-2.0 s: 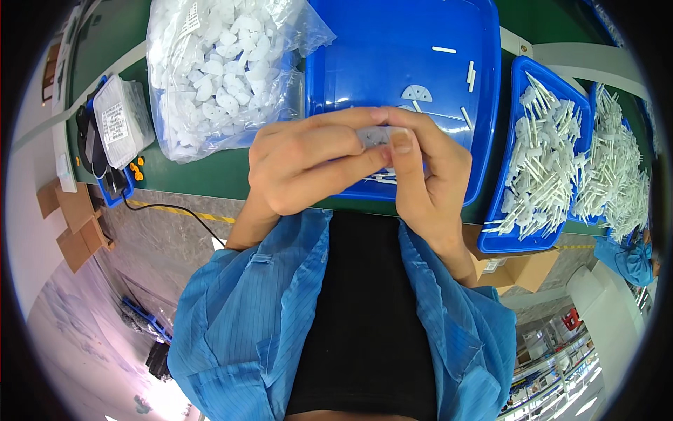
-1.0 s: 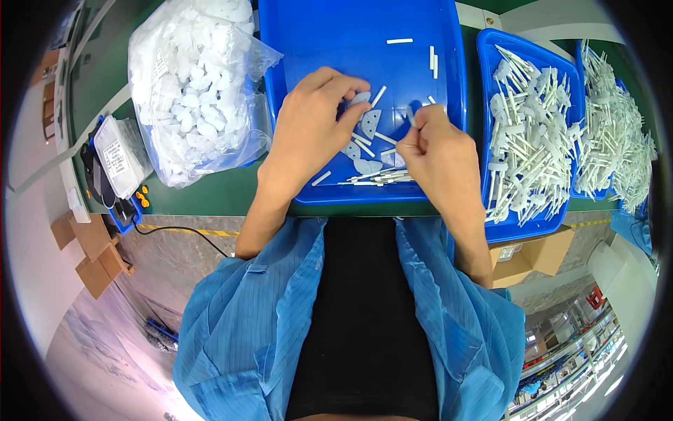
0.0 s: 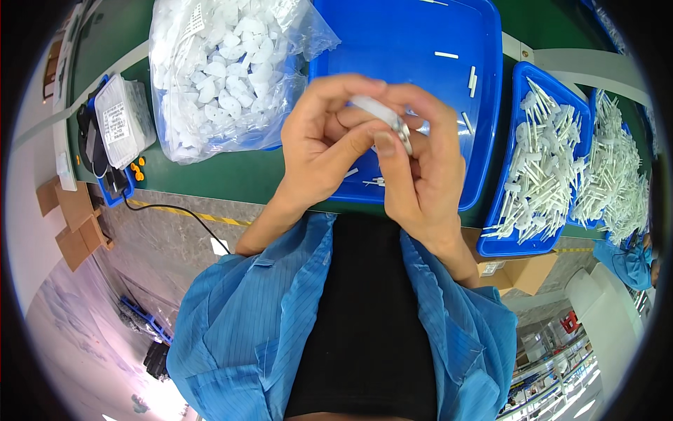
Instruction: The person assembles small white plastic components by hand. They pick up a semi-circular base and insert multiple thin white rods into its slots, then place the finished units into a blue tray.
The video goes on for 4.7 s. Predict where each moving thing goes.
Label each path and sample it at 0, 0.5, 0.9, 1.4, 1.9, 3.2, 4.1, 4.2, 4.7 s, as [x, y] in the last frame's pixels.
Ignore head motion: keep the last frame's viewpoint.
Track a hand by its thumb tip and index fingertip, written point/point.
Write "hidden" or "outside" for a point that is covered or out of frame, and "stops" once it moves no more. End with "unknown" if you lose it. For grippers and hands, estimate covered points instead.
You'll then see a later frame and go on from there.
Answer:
white semi-circular plastic base: [374, 109] [378, 102] [377, 102] [383, 113] [376, 121] [401, 159] [384, 147] [386, 148] [386, 158]
thin white rod: [405, 139] [380, 123] [402, 152] [397, 160] [384, 139] [408, 175] hidden hidden hidden
left hand: [374, 129]/[379, 89] [365, 110]/[371, 79] [369, 115]/[370, 88] [368, 129]/[364, 107] [364, 137]/[352, 114] [403, 183]/[391, 148] [388, 177]/[376, 142] [390, 179]/[383, 157] [387, 183]/[372, 161]
right hand: [378, 144]/[400, 93] [379, 139]/[385, 132] [385, 142]/[395, 147] [384, 153]/[394, 151] [376, 154]/[376, 146] [387, 172]/[393, 158] [390, 178]/[389, 147] [391, 185]/[387, 154] [443, 167]/[439, 152]

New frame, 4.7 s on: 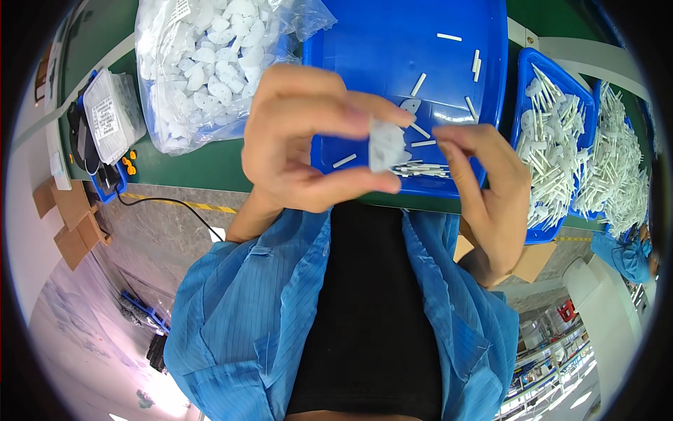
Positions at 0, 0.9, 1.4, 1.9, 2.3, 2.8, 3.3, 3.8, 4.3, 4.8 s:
white semi-circular plastic base: [386, 145] [363, 73] [385, 82] [384, 85] [394, 91] [404, 102] [393, 122] [401, 151] [388, 159] [339, 82]
thin white rod: hidden [359, 127] [380, 140] [377, 140] [386, 142] [396, 155] [384, 172] [364, 155] [347, 142] [332, 131]
thin white rod: hidden [407, 134] [422, 137] [418, 139] [421, 149] [429, 153] [413, 133] [387, 130] [364, 128] [343, 127]
left hand: [387, 172]/[371, 149] [343, 74]/[350, 62] [358, 82]/[366, 71] [360, 86]/[365, 72] [371, 96]/[375, 78] [388, 121]/[385, 92] [384, 137]/[382, 102] [397, 172]/[402, 126] [370, 171]/[371, 161] [318, 90]/[323, 73]
right hand: [446, 154]/[443, 138] [396, 147]/[404, 121] [397, 126]/[409, 123] [394, 127]/[405, 127] [395, 141]/[401, 144] [403, 142]/[408, 142] [406, 153]/[393, 152] [382, 162]/[390, 145] [387, 148]/[381, 156] [397, 145]/[380, 125]

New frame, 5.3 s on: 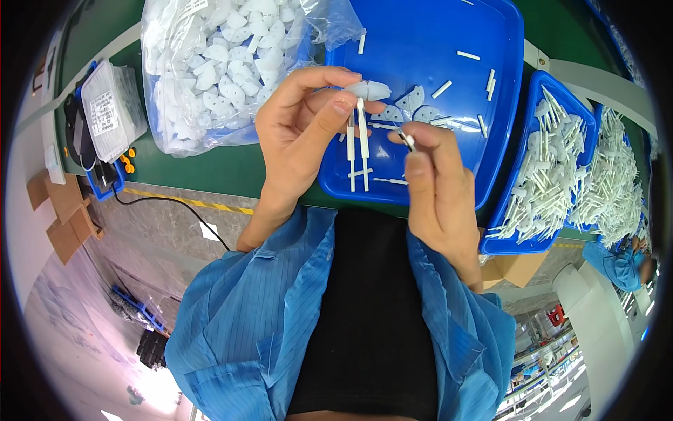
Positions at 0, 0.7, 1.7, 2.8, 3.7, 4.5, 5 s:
white semi-circular plastic base: [367, 91] [410, 113] [407, 159] [444, 250] [449, 148] [447, 136] [453, 143]
thin white rod: [350, 145] [394, 160] [396, 206] [416, 282] [432, 182] hidden hidden
thin white rod: [364, 142] [403, 163] [400, 209] [419, 283] [439, 187] hidden hidden
thin white rod: [408, 141] [426, 153] [421, 170] [443, 249] [452, 158] hidden hidden
left hand: [345, 96]/[355, 77] [383, 129]/[391, 104] [397, 174]/[397, 149] [424, 278]/[424, 242] [444, 169]/[447, 133] [443, 145]/[451, 131] [448, 158]/[455, 124]
right hand: [401, 153]/[408, 134] [409, 153]/[418, 150] [413, 184]/[414, 172] [412, 235]/[438, 227] [427, 155]/[447, 143] [433, 144]/[446, 118] [445, 169]/[454, 125]

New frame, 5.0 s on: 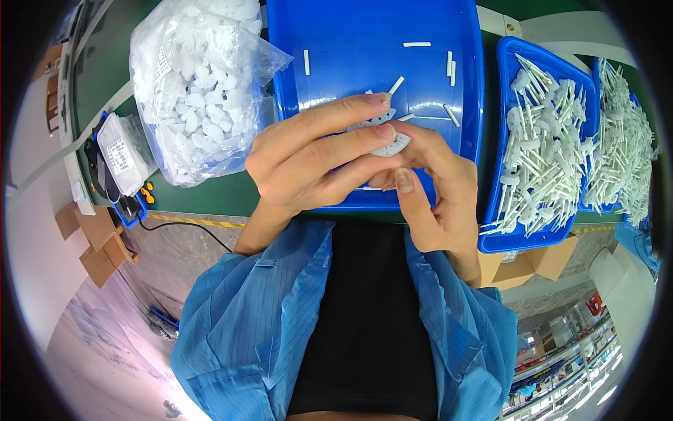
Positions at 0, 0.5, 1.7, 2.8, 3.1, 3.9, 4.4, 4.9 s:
white semi-circular plastic base: [390, 143] [392, 136] [389, 148] [611, 192] [621, 202] hidden hidden hidden
white semi-circular plastic base: [345, 124] [345, 124] [345, 124] [345, 124] [345, 124] [347, 121] [294, 111] [343, 110]
thin white rod: hidden hidden hidden hidden hidden [383, 141] [396, 130] [414, 143]
left hand: [392, 159]/[378, 125] [394, 151]/[386, 111] [383, 159]/[390, 158] [330, 134]/[311, 105] [326, 125]/[307, 100] [353, 128]/[352, 111] [320, 105]/[302, 87] [346, 118]/[345, 91]
right hand: [392, 171]/[387, 125] [393, 150]/[392, 126] [413, 146]/[389, 121] [604, 212]/[613, 197] [609, 224]/[614, 206] [393, 155]/[405, 147] [403, 135]/[417, 133] [401, 152]/[400, 118]

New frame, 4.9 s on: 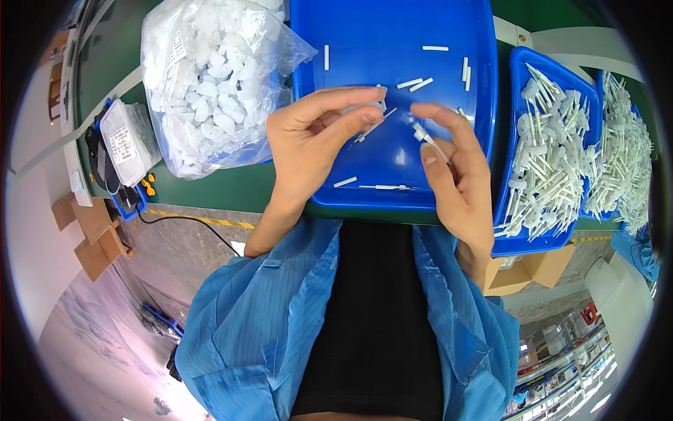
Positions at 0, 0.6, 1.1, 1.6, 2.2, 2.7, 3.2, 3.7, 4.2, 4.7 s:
white semi-circular plastic base: [363, 107] [380, 119] [377, 112] [360, 121] [352, 123] [347, 157] [372, 166] [364, 150] [321, 144] [271, 113]
thin white rod: [431, 143] [410, 136] [395, 138] [377, 146] [364, 141] [364, 168] hidden hidden hidden [293, 156]
left hand: [366, 115]/[366, 89] [380, 138]/[366, 105] [366, 127]/[356, 99] [350, 138]/[339, 117] [344, 143]/[326, 121] [341, 159]/[312, 149] [363, 185]/[343, 159] [364, 184]/[344, 142] [333, 175]/[309, 163] [257, 122]/[264, 97]
right hand: [418, 152]/[418, 118] [386, 135]/[374, 118] [388, 150]/[394, 134] [382, 159]/[384, 161] [363, 159]/[366, 163] [340, 186]/[353, 180] [354, 184]/[362, 170] [369, 181]/[363, 157] [350, 140]/[348, 135] [357, 151]/[362, 138]

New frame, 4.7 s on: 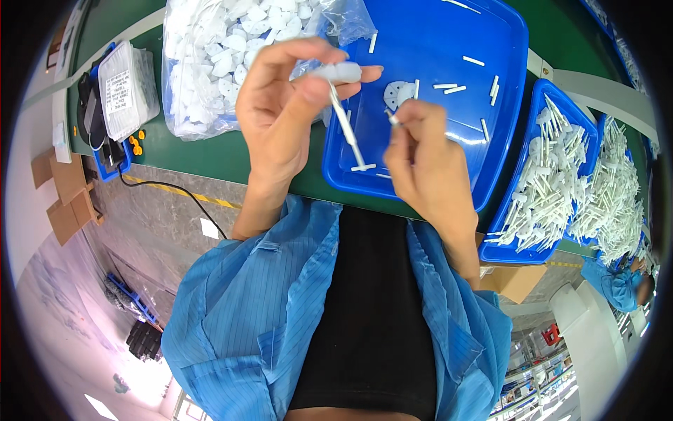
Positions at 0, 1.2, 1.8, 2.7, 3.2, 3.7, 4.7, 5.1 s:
white semi-circular plastic base: [336, 73] [392, 90] [399, 93] [422, 138] [404, 121] [390, 96] [381, 77] [392, 88]
thin white rod: [345, 124] [365, 135] [380, 139] [402, 184] [395, 158] [388, 135] [363, 131] [372, 141]
thin white rod: [393, 119] [405, 116] [415, 141] [421, 154] [413, 142] [406, 131] [377, 129] [387, 139]
left hand: [318, 78]/[325, 56] [364, 84]/[375, 72] [374, 94]/[380, 77] [407, 168]/[396, 128] [399, 146]/[396, 112] [381, 118]/[369, 88] [360, 83]/[366, 63] [371, 96]/[378, 73]
right hand: [388, 138]/[397, 126] [396, 129]/[400, 123] [396, 134]/[403, 132] [389, 146]/[407, 129] [408, 144]/[407, 133] [431, 137]/[409, 119] [429, 172]/[427, 162] [431, 149]/[447, 147]

